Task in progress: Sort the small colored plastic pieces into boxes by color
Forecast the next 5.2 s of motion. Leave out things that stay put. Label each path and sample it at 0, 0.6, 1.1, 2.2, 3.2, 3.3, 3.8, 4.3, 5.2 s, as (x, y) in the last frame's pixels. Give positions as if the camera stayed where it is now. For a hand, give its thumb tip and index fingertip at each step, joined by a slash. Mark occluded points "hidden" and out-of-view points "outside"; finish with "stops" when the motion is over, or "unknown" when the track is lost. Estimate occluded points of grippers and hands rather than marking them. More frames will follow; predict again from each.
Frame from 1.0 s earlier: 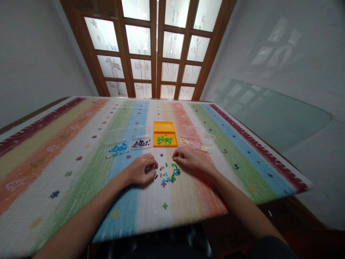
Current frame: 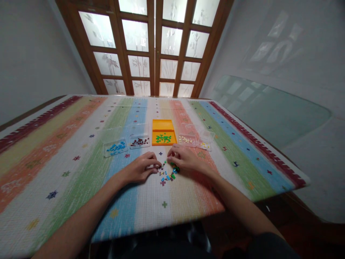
small brown plastic piece: (161, 168) (163, 166) (163, 168) (154, 147) (137, 139) hidden hidden hidden hidden
small brown plastic piece: hidden hidden hidden hidden hidden hidden hidden (163, 167) (138, 137)
left hand: (158, 171)/(162, 169) (162, 170)/(165, 168) (163, 169)/(166, 171) (152, 150)/(155, 153) (135, 139)/(138, 142) (134, 138)/(138, 139) (162, 164)/(166, 161) (164, 170)/(166, 170) (139, 136)/(139, 138)

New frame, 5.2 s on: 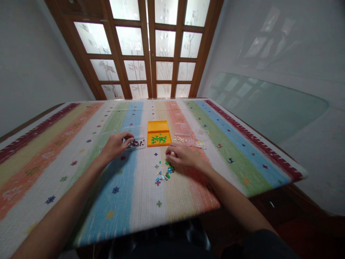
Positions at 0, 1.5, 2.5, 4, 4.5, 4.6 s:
small green plastic piece: (160, 163) (160, 163) (163, 153) (163, 137) hidden hidden
left hand: (134, 138)/(134, 140) (145, 161)/(148, 159) (146, 162)/(149, 161) stops
right hand: (170, 156)/(168, 159) (166, 162)/(163, 163) (164, 156)/(164, 157) (165, 139)/(164, 140) (169, 138)/(163, 140) (170, 145)/(165, 147)

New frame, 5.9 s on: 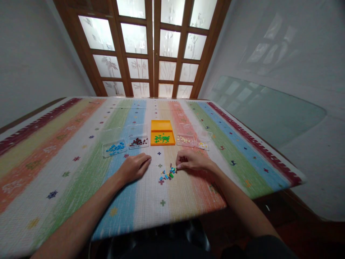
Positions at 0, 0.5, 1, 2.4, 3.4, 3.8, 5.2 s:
small green plastic piece: (176, 169) (174, 169) (173, 168) (173, 159) (160, 138) hidden hidden
right hand: (177, 169)/(179, 167) (175, 168)/(175, 169) (175, 170)/(171, 173) (176, 159)/(175, 161) (162, 140)/(160, 140) (164, 138)/(162, 139) (166, 158)/(165, 159)

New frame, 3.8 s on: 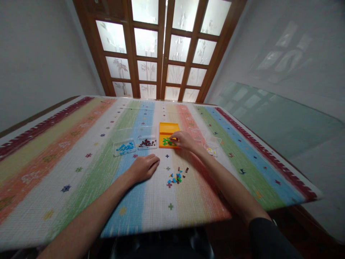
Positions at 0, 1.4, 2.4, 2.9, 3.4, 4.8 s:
small white plastic piece: hidden (173, 160) (192, 146) hidden hidden hidden
right hand: (172, 141)/(169, 142) (174, 161)/(173, 162) (194, 149)/(192, 149) (181, 171)/(182, 174) (182, 174)/(181, 175) (182, 176)/(176, 177)

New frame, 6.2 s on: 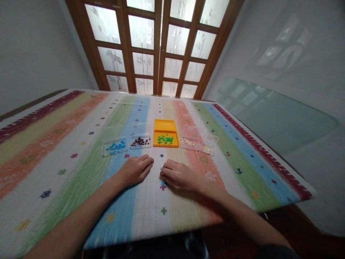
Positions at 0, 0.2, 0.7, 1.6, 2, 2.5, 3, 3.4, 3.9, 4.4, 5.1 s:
small yellow plastic piece: hidden hidden hidden (164, 171) (161, 177) (162, 176) (163, 175) (162, 174) (161, 173) (195, 141) (206, 144)
right hand: (162, 177)/(163, 179) (162, 178)/(164, 181) (162, 178)/(162, 181) (168, 170)/(166, 172) (163, 177)/(162, 179) (163, 176)/(163, 179) (166, 176)/(164, 177) (164, 176)/(165, 179) (163, 177)/(164, 178) (197, 144)/(194, 145) (208, 146)/(205, 146)

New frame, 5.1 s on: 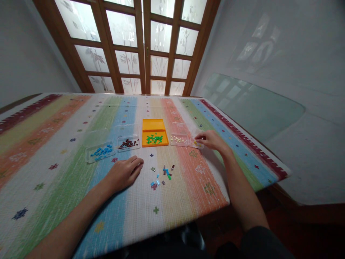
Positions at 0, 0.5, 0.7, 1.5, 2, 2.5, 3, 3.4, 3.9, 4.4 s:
small brown plastic piece: (172, 167) (172, 167) (172, 167) (172, 167) (172, 168) (159, 167) (153, 164) (152, 161) (149, 158) (127, 142)
left hand: (141, 166)/(142, 166) (141, 166)/(142, 166) (141, 166)/(142, 166) (154, 174)/(157, 174) (153, 172)/(154, 175) (153, 172)/(155, 174) (149, 169)/(157, 161) (149, 168)/(155, 162) (144, 164)/(151, 162) (127, 143)/(127, 143)
right hand: (197, 141)/(194, 142) (197, 139)/(193, 139) (187, 144)/(185, 145) (175, 164)/(168, 168) (173, 171)/(171, 172) (160, 166)/(160, 168) (152, 166)/(153, 167) (154, 162)/(152, 158) (155, 168)/(147, 154) (167, 150)/(162, 148)

